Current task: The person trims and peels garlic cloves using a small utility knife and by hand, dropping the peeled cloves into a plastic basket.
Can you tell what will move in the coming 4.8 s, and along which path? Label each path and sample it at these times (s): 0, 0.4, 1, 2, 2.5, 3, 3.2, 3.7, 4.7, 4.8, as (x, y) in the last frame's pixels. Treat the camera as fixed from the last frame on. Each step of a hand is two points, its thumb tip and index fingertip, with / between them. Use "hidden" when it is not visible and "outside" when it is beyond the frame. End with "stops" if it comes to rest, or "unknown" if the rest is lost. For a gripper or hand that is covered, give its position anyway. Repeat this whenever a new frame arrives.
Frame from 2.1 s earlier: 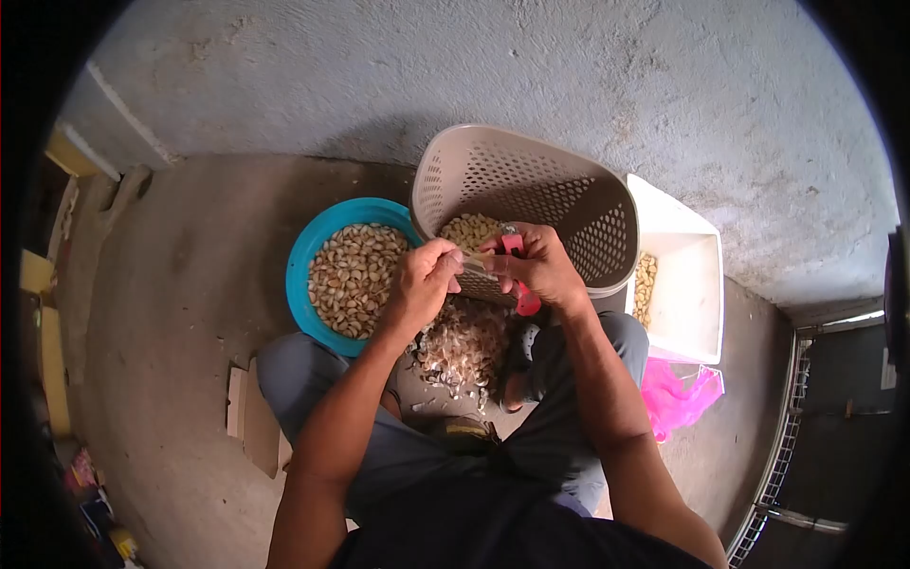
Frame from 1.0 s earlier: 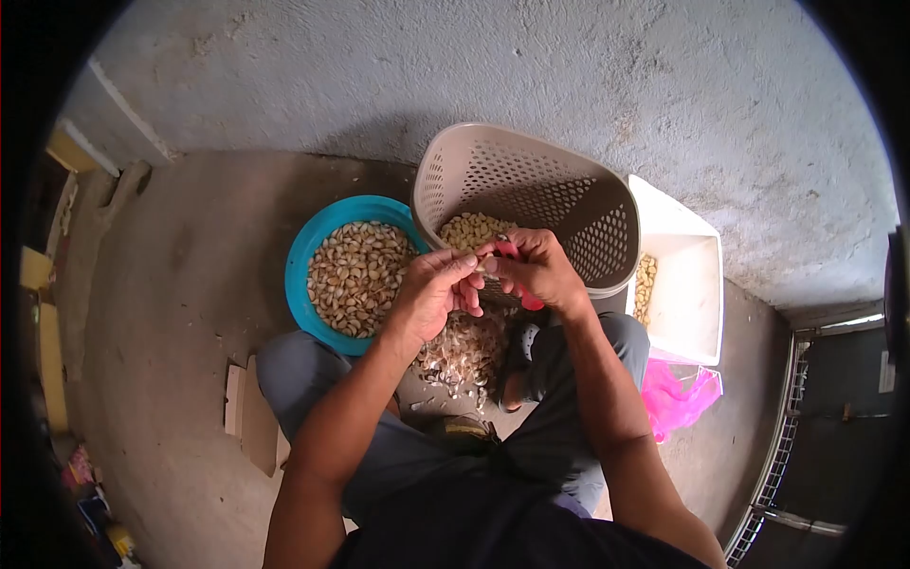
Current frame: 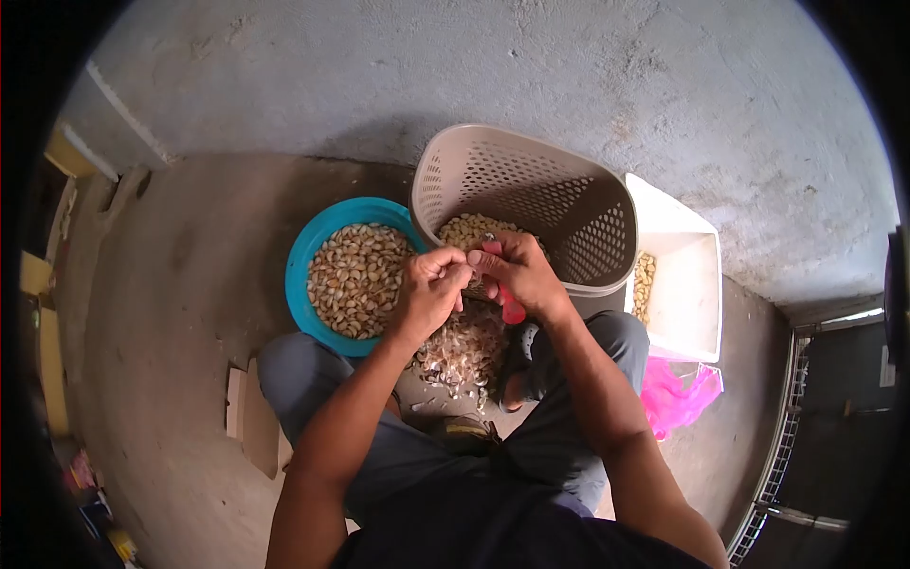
red utility knife: (502, 280) (501, 286) (538, 276) (572, 249) (554, 224) (548, 235) (548, 244) (526, 244) (512, 335) (509, 331)
garlic clove: (469, 265) (476, 264) (501, 254) (519, 236) hidden hidden hidden hidden hidden hidden
left hand: (467, 267)/(470, 276) (469, 269)/(475, 277) (505, 309)/(500, 291) (455, 318)/(477, 302) (439, 348)/(444, 333) (448, 332)/(448, 318) (446, 332)/(446, 320) (441, 335)/(442, 323) (495, 343)/(495, 343) (495, 348)/(495, 348)
right hand: (471, 254)/(475, 267) (478, 250)/(473, 261) (513, 240)/(506, 247) (548, 218)/(548, 192) (551, 231)/(547, 213) (556, 250)/(552, 234) (556, 257)/(554, 241) (537, 261)/(536, 247) (499, 351)/(500, 337) (501, 347)/(505, 337)

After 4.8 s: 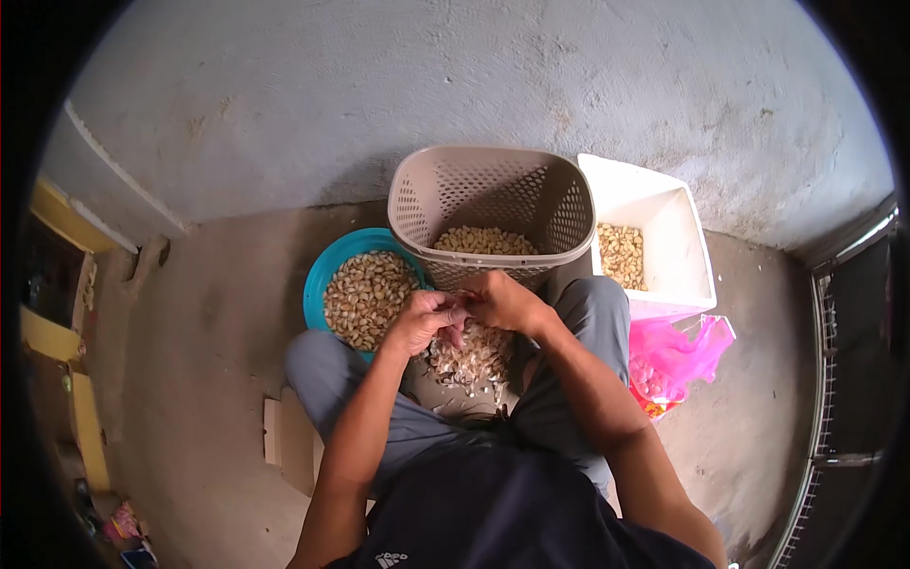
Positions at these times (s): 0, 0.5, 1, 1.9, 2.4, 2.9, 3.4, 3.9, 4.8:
garlic clove: (458, 300) (452, 301) (448, 299) (452, 289) (451, 280) (446, 277) (445, 271) (450, 273) (442, 272)
left hand: (462, 311)/(465, 314) (461, 315)/(467, 302) (452, 307)/(461, 305) (452, 287)/(466, 294) (445, 279)/(453, 284) (441, 278)/(449, 285) (436, 272)/(449, 273) (440, 274)/(453, 274) (429, 272)/(442, 271)
right hand: (467, 310)/(470, 301) (470, 302)/(470, 293) (466, 298)/(466, 291) (462, 300)/(454, 283) (464, 294)/(459, 277) (463, 290)/(462, 277) (466, 287)/(469, 279) (462, 282)/(472, 280) (461, 284)/(463, 277)

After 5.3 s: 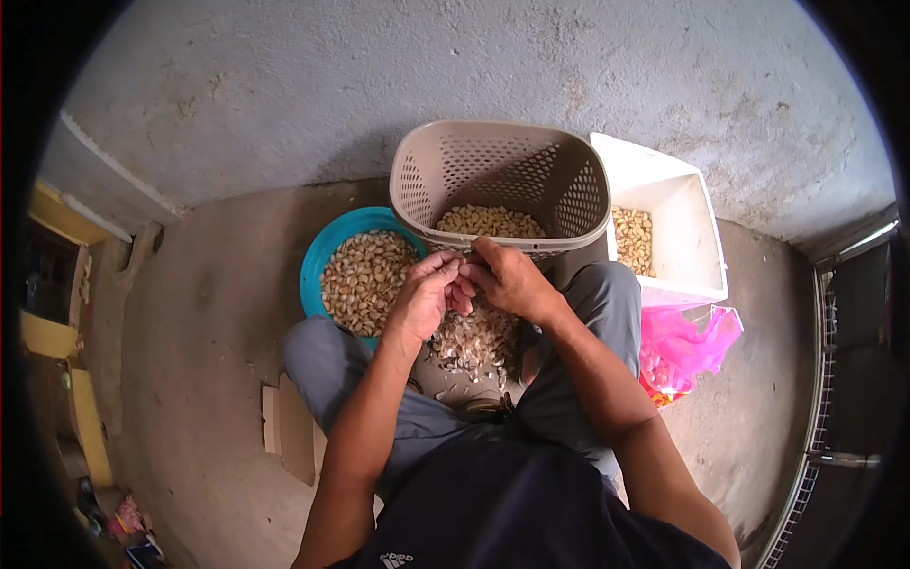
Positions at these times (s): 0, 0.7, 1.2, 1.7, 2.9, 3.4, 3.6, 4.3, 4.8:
right hand: (469, 272)/(481, 262) (465, 274)/(481, 264) (461, 283)/(476, 275) (462, 270)/(483, 265) (462, 293)/(471, 272) (463, 272)/(464, 267) (462, 271)/(462, 268) (471, 269)/(469, 267) (472, 273)/(469, 272)

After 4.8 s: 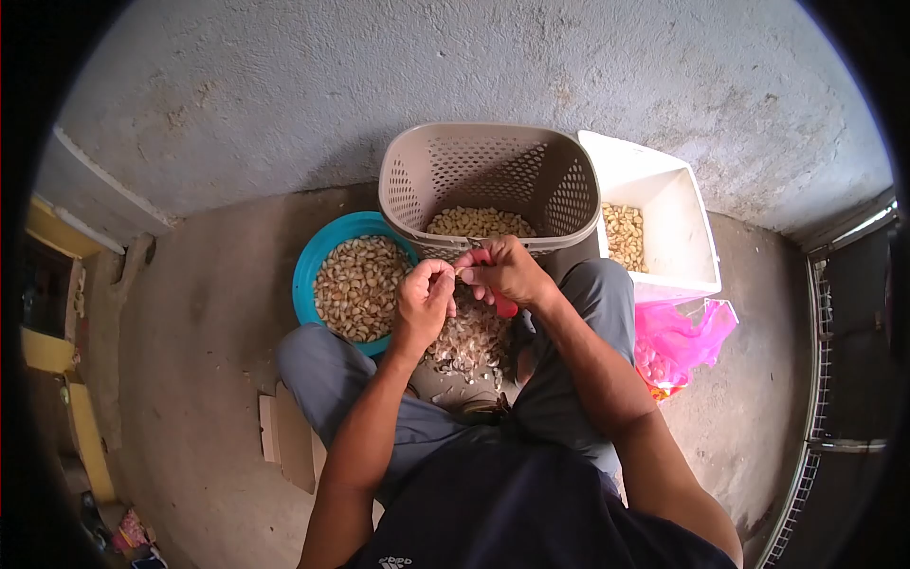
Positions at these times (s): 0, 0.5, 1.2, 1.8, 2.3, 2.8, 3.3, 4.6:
red utility knife: (492, 282) (490, 282) (490, 288) (480, 291) (477, 296) (480, 290) stops

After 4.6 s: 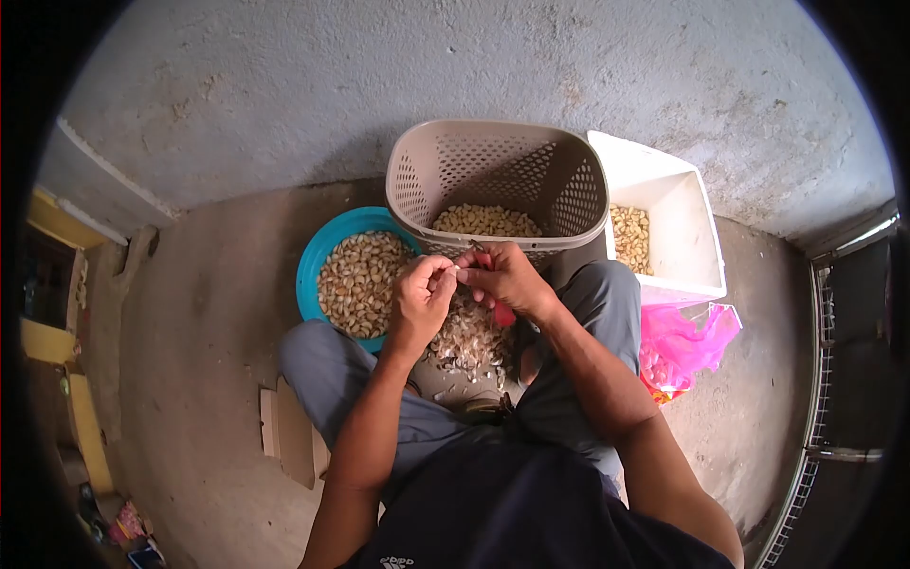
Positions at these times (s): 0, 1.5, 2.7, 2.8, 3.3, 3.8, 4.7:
garlic clove: (456, 269) (458, 266) (454, 257) (458, 259) (452, 260) (431, 258) hidden
left hand: (451, 271)/(450, 268) (453, 268)/(455, 264) (452, 261)/(462, 255) (451, 258)/(465, 257) (444, 257)/(458, 260) (420, 248)/(431, 249) (422, 200)/(420, 196)
right hand: (460, 274)/(461, 277) (467, 269)/(467, 260) (465, 258)/(463, 263) (462, 260)/(461, 263) (463, 267)/(463, 269) (485, 284)/(490, 276) (486, 300)/(486, 291)

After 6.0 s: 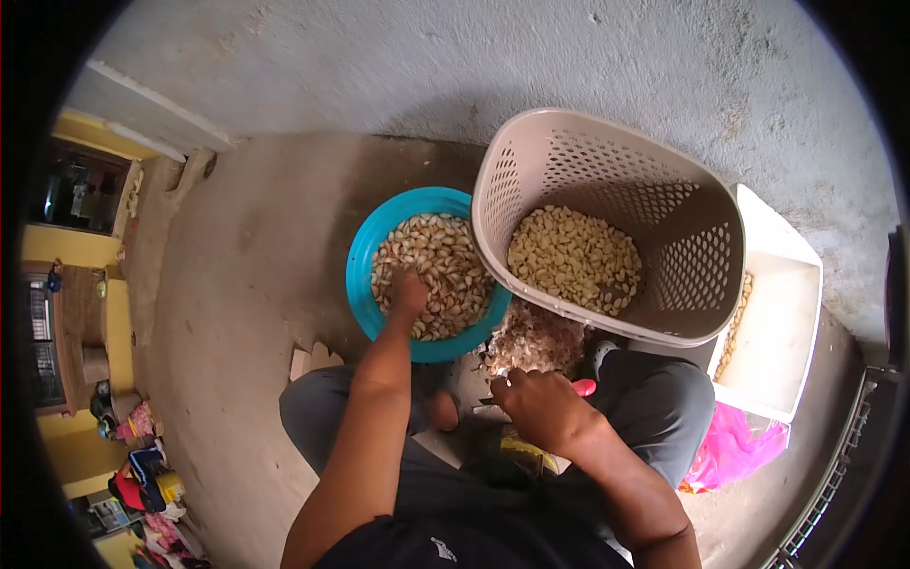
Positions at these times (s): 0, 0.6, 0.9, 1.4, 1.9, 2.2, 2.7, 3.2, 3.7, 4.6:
red utility knife: (547, 394) (545, 394) (547, 394) (546, 393) (546, 394) (548, 394) (549, 393) (527, 332) (544, 328) (555, 288)
handful of garlic cloves: hidden hidden hidden (420, 269) (430, 271) (449, 259) (436, 267) (397, 253) (479, 323) (507, 330)
left hand: (417, 278)/(412, 268) (424, 286)/(419, 289) (399, 269)/(401, 275) (429, 274)/(416, 260) (428, 267)/(424, 279) (456, 264)/(447, 263) (431, 263)/(430, 264) (393, 232)/(404, 238) (478, 281)/(490, 291) (518, 282)/(530, 290)
right hand: (519, 411)/(512, 398) (516, 410)/(510, 395) (518, 410)/(511, 396) (519, 405)/(511, 394) (516, 406)/(514, 398) (519, 406)/(513, 396) (516, 408)/(513, 397) (500, 351)/(492, 328) (511, 302)/(515, 300) (537, 309)/(557, 291)

